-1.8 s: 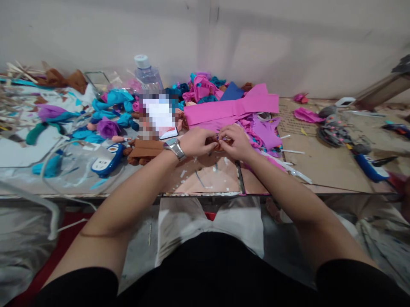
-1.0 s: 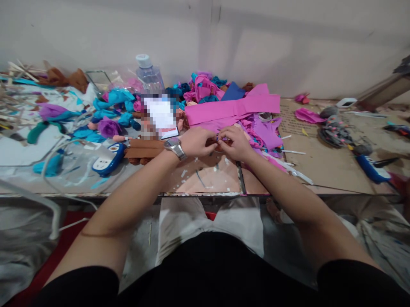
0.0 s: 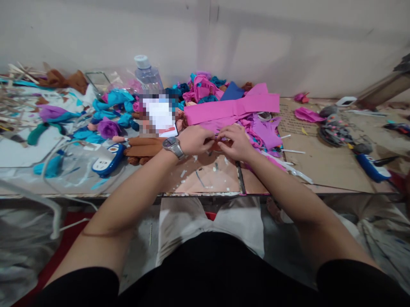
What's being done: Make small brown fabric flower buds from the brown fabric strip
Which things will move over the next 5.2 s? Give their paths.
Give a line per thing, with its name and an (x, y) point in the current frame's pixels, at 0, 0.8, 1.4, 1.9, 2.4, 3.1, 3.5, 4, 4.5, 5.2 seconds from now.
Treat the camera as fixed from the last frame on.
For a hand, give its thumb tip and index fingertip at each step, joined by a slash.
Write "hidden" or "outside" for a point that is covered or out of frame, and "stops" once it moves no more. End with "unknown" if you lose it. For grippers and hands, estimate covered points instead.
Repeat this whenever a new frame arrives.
brown fabric strip: (147, 148) (149, 150) (150, 149) (149, 151) (150, 148) (150, 149) (150, 149) (151, 149) (151, 147) (154, 142)
left hand: (213, 142)/(211, 144) (212, 143)/(208, 149) (215, 140)/(207, 147) (211, 143)/(211, 147) (205, 141)/(208, 144) (207, 143)/(210, 148) (213, 139)/(209, 146) stops

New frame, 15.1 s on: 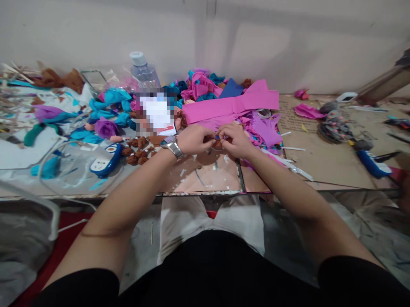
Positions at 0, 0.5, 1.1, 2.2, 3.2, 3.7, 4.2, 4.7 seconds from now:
brown fabric strip: (163, 139) (214, 139) (215, 146) (213, 146) (211, 141) (212, 146) stops
left hand: (213, 142)/(212, 144) (203, 137)/(206, 137) (206, 142)/(208, 144) (212, 149)/(209, 153) (200, 137)/(200, 137) (209, 149)/(208, 154) (211, 147)/(211, 151) (216, 140)/(209, 150)
right hand: (221, 142)/(222, 142) (223, 140)/(225, 140) (221, 143)/(221, 144) (217, 143)/(217, 145) (218, 141)/(219, 144) (213, 145)/(213, 146) (213, 143)/(210, 143) (213, 143)/(211, 143)

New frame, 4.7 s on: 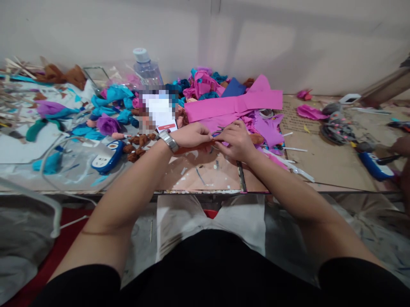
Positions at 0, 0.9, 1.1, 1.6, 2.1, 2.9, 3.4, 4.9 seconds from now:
brown fabric strip: (212, 144) (214, 144) (214, 144) (215, 140) (217, 138) stops
left hand: (218, 139)/(211, 149) (216, 139)/(211, 145) (215, 139)/(211, 144) (215, 138)/(212, 142) (219, 138)/(215, 141) (215, 139)/(216, 141) (214, 142)/(209, 143) (218, 138)/(216, 140)
right hand: (215, 142)/(213, 142) (215, 141)/(215, 141) (215, 141)/(215, 141) (217, 139)/(217, 139) (220, 138)/(218, 138) stops

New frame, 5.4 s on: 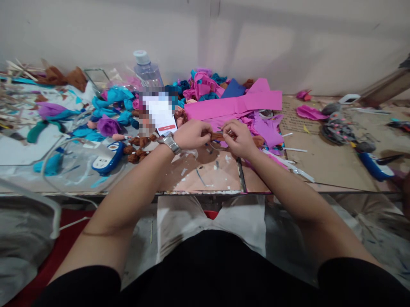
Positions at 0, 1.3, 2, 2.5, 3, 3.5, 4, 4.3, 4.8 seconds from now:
brown fabric strip: (217, 136) (208, 149) (209, 149) (216, 138) (216, 139) (216, 136) (216, 138) (215, 142) (210, 149)
left hand: (208, 137)/(211, 139) (214, 143)/(213, 150) (217, 144)/(214, 148) (206, 138)/(207, 141) (213, 140)/(212, 139) (209, 135)/(208, 137) (209, 138)/(209, 136) (214, 142)/(210, 148) (210, 145)/(212, 150)
right hand: (221, 135)/(223, 137) (217, 141)/(213, 140) (218, 140)/(216, 139) (221, 136)/(221, 138) (216, 139)/(217, 140) (222, 136)/(221, 137) (219, 138)/(218, 138) (217, 140)/(216, 140) (216, 142)/(214, 141)

